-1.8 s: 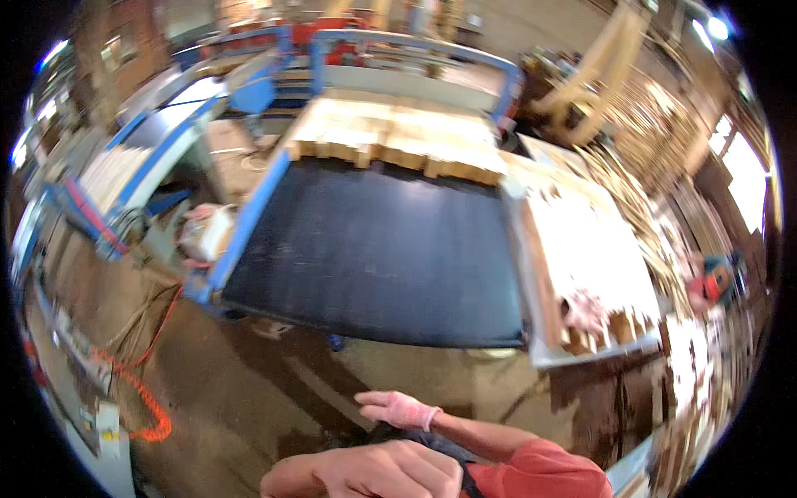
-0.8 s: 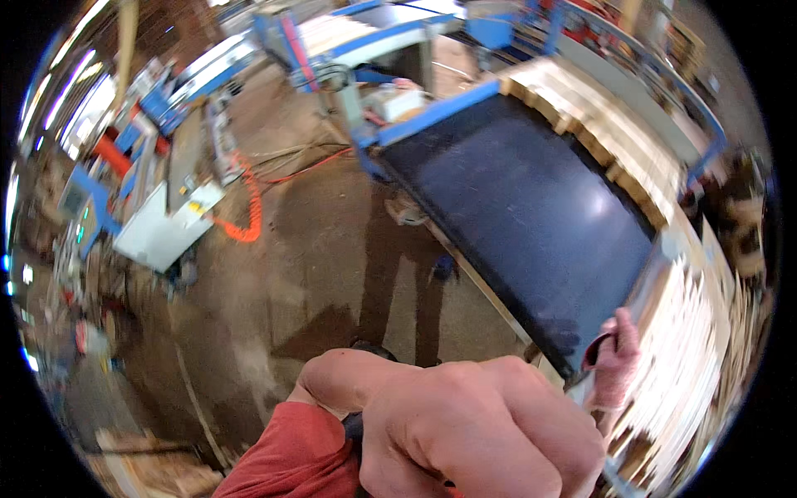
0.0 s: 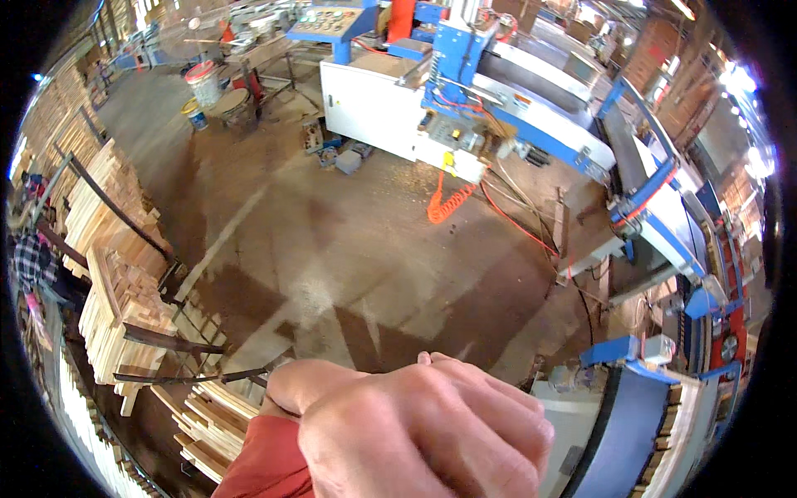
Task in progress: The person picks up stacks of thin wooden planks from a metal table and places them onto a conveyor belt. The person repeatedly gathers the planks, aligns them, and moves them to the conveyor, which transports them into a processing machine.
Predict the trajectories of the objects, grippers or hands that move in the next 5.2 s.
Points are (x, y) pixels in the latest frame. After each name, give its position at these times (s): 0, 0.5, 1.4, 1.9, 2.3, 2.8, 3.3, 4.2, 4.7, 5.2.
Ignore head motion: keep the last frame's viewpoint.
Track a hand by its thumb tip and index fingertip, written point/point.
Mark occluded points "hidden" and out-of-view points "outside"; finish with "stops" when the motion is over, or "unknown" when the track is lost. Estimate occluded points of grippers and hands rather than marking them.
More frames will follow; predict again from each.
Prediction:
left hand: outside (234, 79)/(275, 52) (245, 117)/(249, 129) (237, 94)/(242, 96) (246, 68)/(248, 69) (277, 37)/(273, 40) (298, 38)/(303, 37) (349, 20)/(350, 24) (355, 6)/(360, 6) (360, 9)/(365, 16)
right hand: (431, 373)/(427, 360) (338, 266)/(332, 266) (244, 135)/(246, 134) (242, 108)/(245, 110) (243, 80)/(248, 86) (263, 59)/(261, 62) (299, 36)/(303, 37) (340, 25)/(345, 24) (346, 29)/(349, 29) (336, 23)/(338, 26)

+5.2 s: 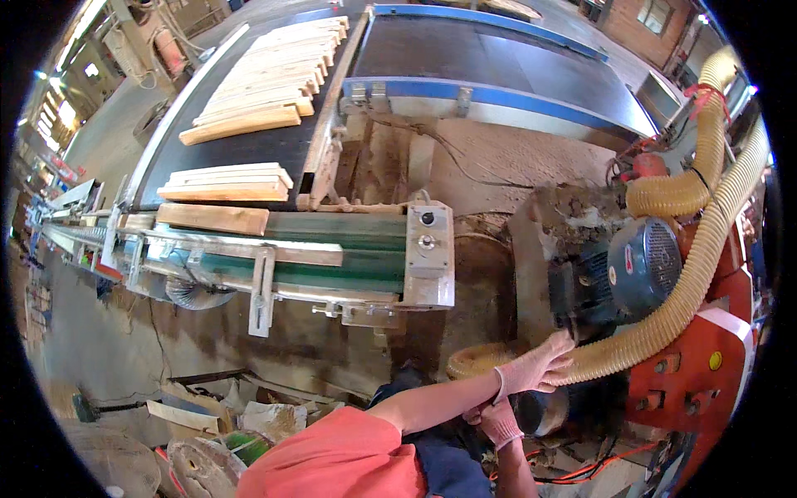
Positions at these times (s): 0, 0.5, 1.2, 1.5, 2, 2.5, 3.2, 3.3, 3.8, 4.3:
left hand: (560, 334)/(574, 346) (502, 395)/(497, 376) (477, 412)/(475, 413) (488, 437)/(486, 436) outside outside outside outside outside unknown
right hand: (474, 400)/(476, 391) (470, 401)/(469, 396) (480, 463)/(477, 458) outside outside outside outside outside outside outside

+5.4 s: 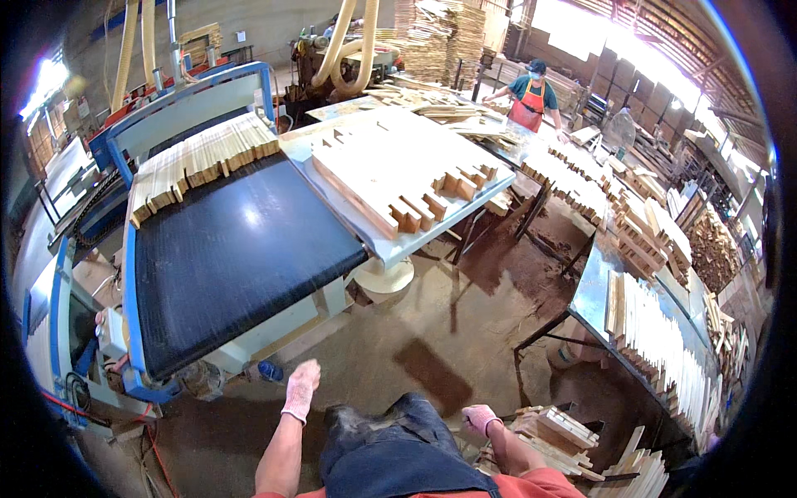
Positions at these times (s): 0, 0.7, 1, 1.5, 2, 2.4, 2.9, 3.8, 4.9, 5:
wide batch of thin wooden planks: (401, 166) (391, 167) (389, 173) (379, 186) (284, 209) (231, 246) (229, 251) hidden hidden hidden
stack of thin wooden planks: (641, 326) (641, 326) (641, 326) (641, 326) (641, 326) (641, 326) (641, 326) (641, 326) (631, 311) (632, 312)
left hand: (312, 370)/(317, 369) (342, 207)/(320, 205) (352, 200)/(332, 198) (351, 203)/(321, 207) (228, 240)/(202, 235) (161, 276)/(137, 281) (159, 265)/(147, 263) (442, 288)/(439, 287) (599, 305)/(590, 301) (602, 304)/(594, 303)
right hand: (463, 410)/(463, 415) (462, 148)/(473, 139) (462, 149)/(465, 150) (458, 155)/(468, 167) (381, 162)/(391, 165) (301, 202)/(313, 204) (300, 214)/(306, 213) (521, 362)/(518, 366) (647, 362)/(655, 367) (649, 366)/(656, 369)

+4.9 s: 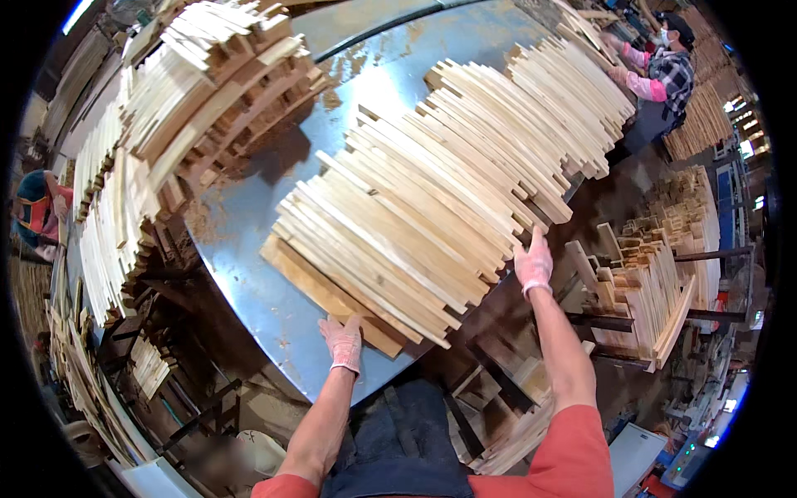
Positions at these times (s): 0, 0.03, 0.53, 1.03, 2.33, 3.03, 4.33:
stack of thin wooden planks: (392, 237) (395, 233) (391, 223) (357, 243) (234, 434) outside outside
left hand: (348, 318)/(333, 316) (350, 313)/(341, 312) (308, 301)/(313, 300) (276, 297)/(260, 293) outside/(223, 477) outside outside
right hand: (520, 249)/(538, 230) (526, 242)/(542, 223) (510, 281)/(509, 278) (453, 200)/(456, 188) (278, 336)/(292, 334) outside outside

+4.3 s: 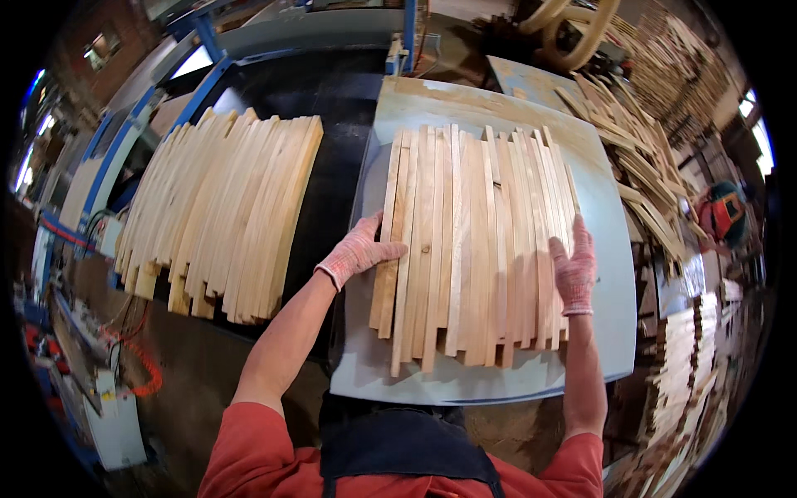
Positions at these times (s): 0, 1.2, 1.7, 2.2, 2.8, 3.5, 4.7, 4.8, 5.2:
stack of thin wooden planks: (473, 243) (510, 240) (510, 240) (510, 240) (510, 240) (513, 254) (433, 231) (435, 235) (460, 264)
small bunch of thin wooden planks: hidden (337, 229) (320, 228) (304, 224) (304, 224) (304, 224) hidden hidden hidden
left hand: (408, 248)/(394, 213) (332, 323)/(321, 272) (202, 297)/(213, 284) (117, 247)/(94, 240) (110, 241)/(98, 233) (301, 294)/(302, 264) (353, 256)/(355, 240) (355, 249)/(358, 231) (434, 306)/(446, 263)
right hand: (554, 242)/(579, 219) (360, 242)/(389, 243) (329, 233)/(355, 238) (384, 249)/(399, 226) (351, 236)/(376, 223) (507, 273)/(537, 257) (518, 242)/(520, 259) (519, 250)/(527, 257) (573, 395)/(577, 387)

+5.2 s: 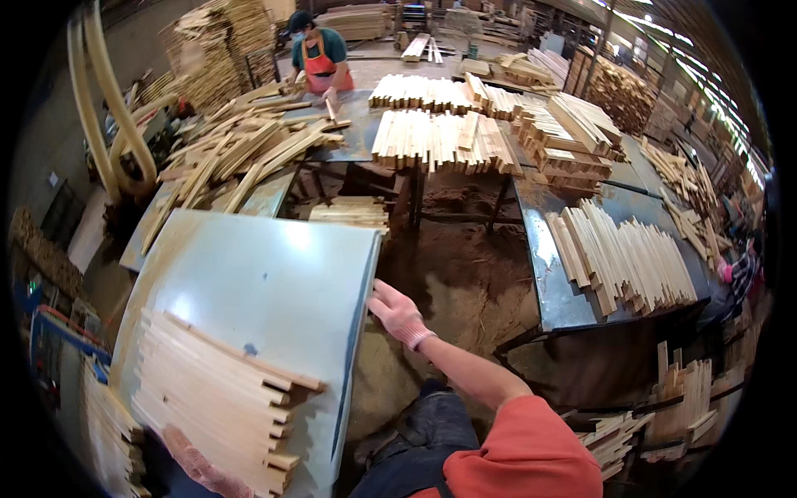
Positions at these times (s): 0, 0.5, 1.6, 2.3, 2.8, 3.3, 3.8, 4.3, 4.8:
stack of thin wooden planks: (218, 398) (200, 348) (200, 348) (200, 348) (200, 348) hidden hidden hidden hidden
single wooden plank: (468, 131) (468, 131) (470, 122) (425, 102) (348, 204) (346, 255) (343, 242) hidden hidden
left hand: (198, 448)/(177, 427) (438, 241)/(431, 231) (471, 142)/(459, 142) (450, 124)/(436, 129) (370, 206)/(367, 210) (351, 251)/(355, 260) (352, 244)/(357, 251) (399, 145)/(390, 147) (424, 147)/(410, 138)
right hand: (370, 304)/(375, 290) (512, 358)/(513, 363) (508, 226)/(510, 231) (474, 166)/(472, 172) (445, 166)/(443, 172) (435, 184)/(438, 192) (435, 168)/(435, 175) (470, 114)/(481, 112) (482, 110)/(495, 104)

